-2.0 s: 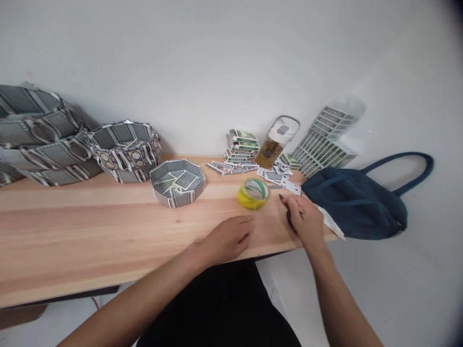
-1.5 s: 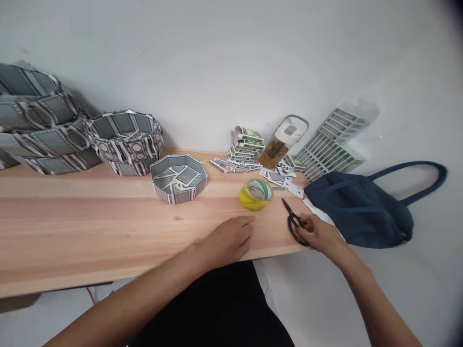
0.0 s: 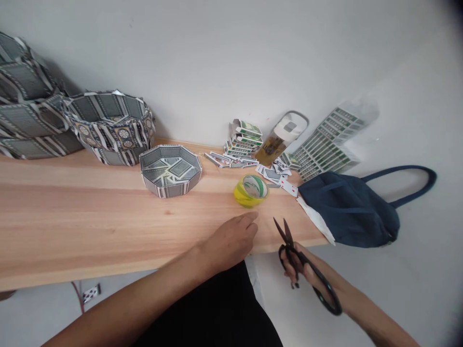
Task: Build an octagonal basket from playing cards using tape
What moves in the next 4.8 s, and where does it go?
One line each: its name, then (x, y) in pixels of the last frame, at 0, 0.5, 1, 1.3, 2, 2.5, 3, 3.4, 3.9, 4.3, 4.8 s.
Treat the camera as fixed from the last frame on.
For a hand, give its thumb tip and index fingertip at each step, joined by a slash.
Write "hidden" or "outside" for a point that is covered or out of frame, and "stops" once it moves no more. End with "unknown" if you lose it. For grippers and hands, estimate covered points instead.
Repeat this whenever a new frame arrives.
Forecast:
black scissors: (299, 262) (295, 220) (287, 220) (289, 221) (298, 233) (297, 222) (305, 225) stops
left hand: (249, 238)/(254, 235) (250, 239)/(257, 230) (250, 240)/(257, 232) (250, 241)/(257, 233) (248, 242)/(261, 229) (249, 242)/(258, 233) (252, 240)/(260, 233) (251, 242)/(257, 236) (256, 257)/(258, 259) (256, 260)/(258, 261) (258, 260)/(264, 261)
right hand: (299, 261)/(284, 262) (286, 228)/(309, 226) (279, 229)/(308, 218) (282, 230)/(311, 221) (292, 238)/(309, 242) (292, 219)/(295, 221) (259, 210)/(261, 215) (259, 208)/(263, 218) (259, 208)/(262, 216) (261, 207)/(262, 212) (264, 207)/(262, 196)

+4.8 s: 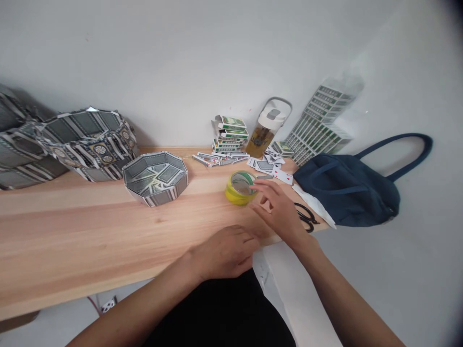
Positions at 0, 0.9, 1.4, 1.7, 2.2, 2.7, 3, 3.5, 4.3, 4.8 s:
yellowish roll of tape: (241, 188) (277, 181) (285, 182) stops
strip of clear tape: hidden hidden (249, 213) (244, 214) (247, 220) (260, 227) (274, 227) (257, 237) (263, 246) (260, 244)
left hand: (252, 256)/(260, 256) (251, 244)/(258, 246) (240, 218)/(243, 221) (241, 219)/(247, 212) (250, 225)/(255, 215) (261, 241)/(259, 213) (271, 257)/(266, 218) (259, 225)/(264, 239) (268, 240)/(254, 238) (262, 232)/(249, 234)
right hand: (254, 202)/(251, 190) (287, 187)/(284, 187) (293, 189)/(286, 188) (258, 220)/(250, 226) (255, 219)/(251, 225) (269, 223)/(267, 231) (285, 219)/(283, 227) (262, 239)/(267, 246) (269, 247)/(266, 265) (269, 250)/(270, 262)

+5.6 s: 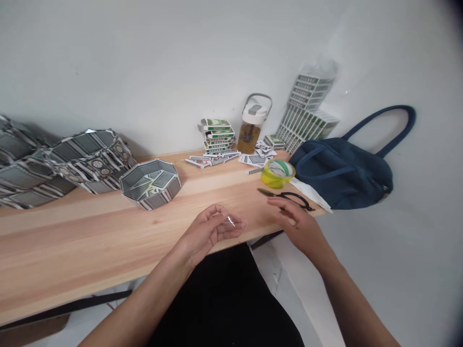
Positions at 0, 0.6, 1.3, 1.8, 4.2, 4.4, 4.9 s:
strip of clear tape: (231, 222) (230, 220) (183, 219) (142, 176) hidden hidden hidden
left hand: (231, 212)/(224, 217) (222, 212)/(218, 215) (163, 222)/(158, 222) (130, 179)/(132, 179) unknown
right hand: (275, 212)/(268, 203) (240, 223)/(243, 228) (201, 215)/(205, 217) (164, 173)/(166, 178) (159, 184)/(165, 189) (156, 169)/(158, 179) (200, 165)/(197, 170)

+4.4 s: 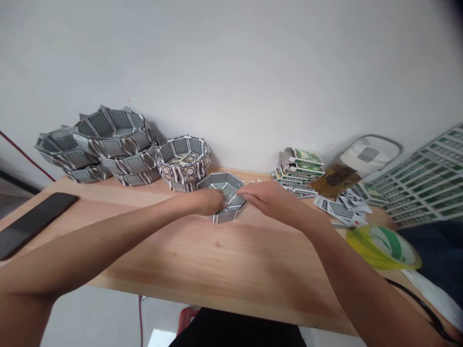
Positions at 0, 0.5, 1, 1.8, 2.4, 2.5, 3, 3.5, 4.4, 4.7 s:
shallow octagonal card basket: (223, 198) (225, 197) (226, 216) (227, 224) (226, 225) (226, 225) (224, 224) (227, 226) stops
left hand: (224, 207)/(219, 208) (220, 193)/(221, 196) (225, 210)/(236, 217) (230, 247)/(238, 237) (230, 228)/(232, 234) (228, 225)/(231, 231) (223, 220)/(227, 226) (234, 226)/(241, 232) (242, 242)/(241, 231) (237, 244)/(240, 230)
right hand: (244, 194)/(239, 202) (281, 199)/(272, 199) (283, 200)/(273, 202) (287, 199)/(276, 201) (286, 200)/(276, 202) (286, 199)/(276, 202) (284, 202)/(274, 204) (282, 203)/(274, 207) stops

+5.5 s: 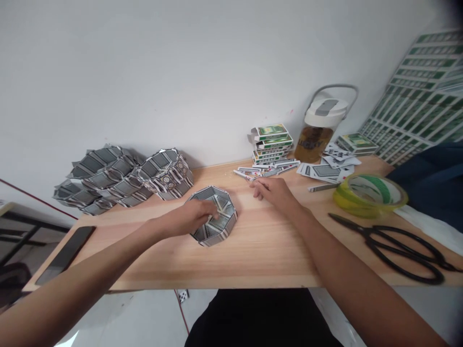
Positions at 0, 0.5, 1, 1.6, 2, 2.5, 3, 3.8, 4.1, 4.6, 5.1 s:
shallow octagonal card basket: (211, 216) (209, 217) (209, 216) (232, 197) (240, 183) (241, 195) (245, 184) (242, 200) stops
left hand: (208, 218)/(219, 224) (216, 219)/(222, 225) (197, 203)/(197, 205) (211, 177)/(218, 175) (224, 178)/(225, 170) (223, 186)/(228, 178) (217, 184)/(227, 176) (214, 183)/(216, 177) (226, 199)/(234, 207) (239, 216)/(236, 218) (239, 210)/(239, 215)
right hand: (256, 185)/(252, 191) (256, 184)/(253, 192) (255, 180)/(250, 186) (251, 184)/(242, 171) (259, 169)/(252, 162) (257, 172)/(249, 165) (262, 167)/(254, 165) (253, 177)/(247, 176) (253, 177)/(245, 177) (252, 177)/(244, 178) (254, 173)/(244, 176)

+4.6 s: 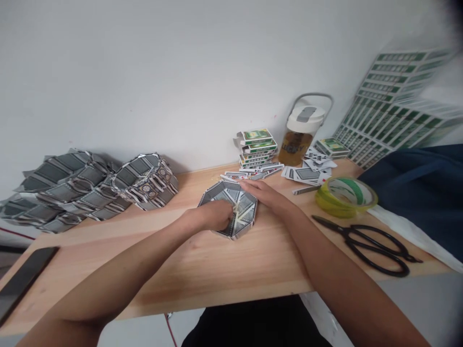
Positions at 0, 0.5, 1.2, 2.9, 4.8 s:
left hand: (227, 224)/(224, 227) (227, 218)/(227, 223) (240, 207)/(240, 214) (242, 214)/(246, 222) unknown

